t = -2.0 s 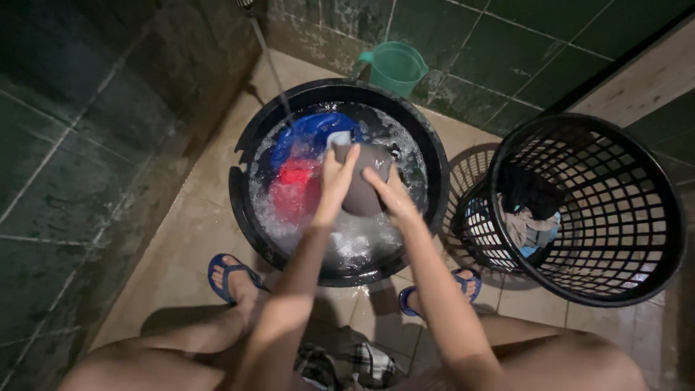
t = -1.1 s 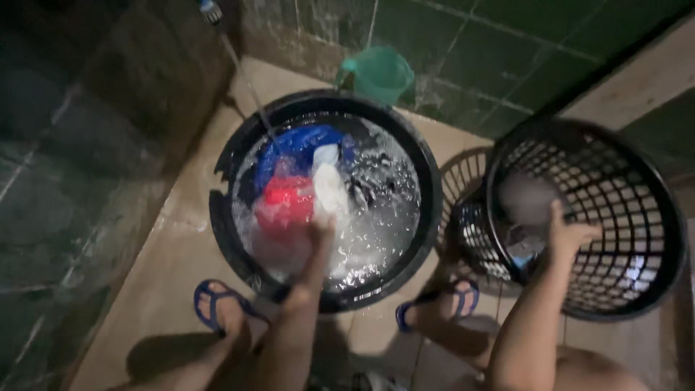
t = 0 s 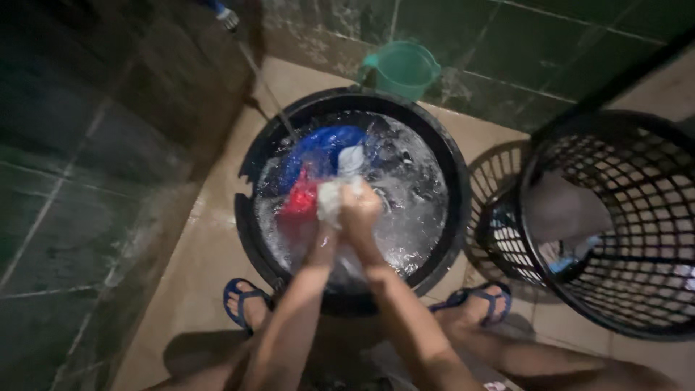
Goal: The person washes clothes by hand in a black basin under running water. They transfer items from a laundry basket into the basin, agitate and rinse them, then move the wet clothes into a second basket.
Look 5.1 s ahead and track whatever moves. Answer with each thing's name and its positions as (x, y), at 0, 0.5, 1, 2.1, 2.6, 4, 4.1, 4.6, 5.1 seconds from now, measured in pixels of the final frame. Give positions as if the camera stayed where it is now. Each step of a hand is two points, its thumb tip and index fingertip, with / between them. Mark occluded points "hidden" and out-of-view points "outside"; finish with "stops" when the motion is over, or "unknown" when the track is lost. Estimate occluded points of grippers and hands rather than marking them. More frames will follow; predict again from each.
white garment with rainbow print: (335, 203) (351, 230) (364, 245) (356, 241) (376, 252) (369, 243) (363, 243) (360, 240) (348, 231)
left hand: (337, 197)/(350, 195) (333, 215)/(318, 204) (343, 237)/(333, 224) (340, 222)/(333, 216) (365, 230)/(361, 225) (344, 242)/(345, 235) (343, 237)/(344, 233) (298, 217)/(299, 217) (328, 222)/(337, 210)
right hand: (343, 190)/(341, 190) (379, 229)/(382, 218) (345, 224)/(346, 229) (366, 220)/(371, 212) (351, 226)/(348, 226) (369, 253)/(370, 246) (367, 248)/(371, 248) (421, 231)/(424, 231) (376, 253)/(374, 250)

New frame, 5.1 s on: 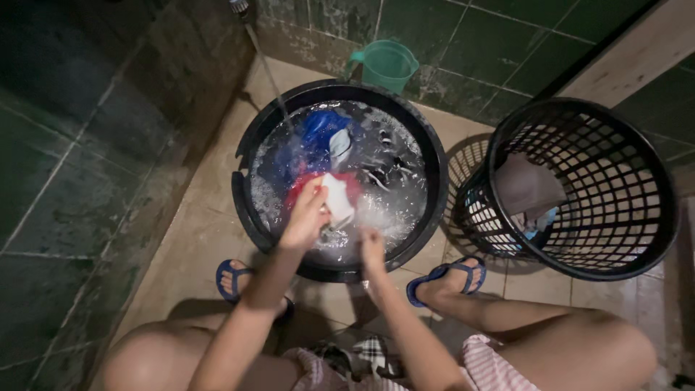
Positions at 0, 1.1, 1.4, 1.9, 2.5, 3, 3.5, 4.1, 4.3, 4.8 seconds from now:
white garment with rainbow print: (341, 204) (334, 201) (342, 218) (328, 221) (338, 235) (333, 197) (313, 193) (367, 204) (343, 226) (353, 226)
left hand: (324, 188)/(332, 179) (288, 202)/(302, 181) (310, 210)/(332, 201) (338, 223)/(342, 213) (314, 226)/(327, 220) (313, 216)/(326, 207) (256, 179)/(285, 167) (347, 214)/(348, 212) (317, 210)/(314, 217) (321, 216)/(315, 211)
right hand: (366, 227)/(365, 225) (399, 192)/(402, 168) (386, 203)/(391, 180) (372, 197)/(367, 202) (392, 222)/(389, 228) (387, 144)/(389, 130) (352, 214)/(357, 194) (352, 200)/(347, 205) (363, 212)/(360, 221) (346, 220)/(360, 214)

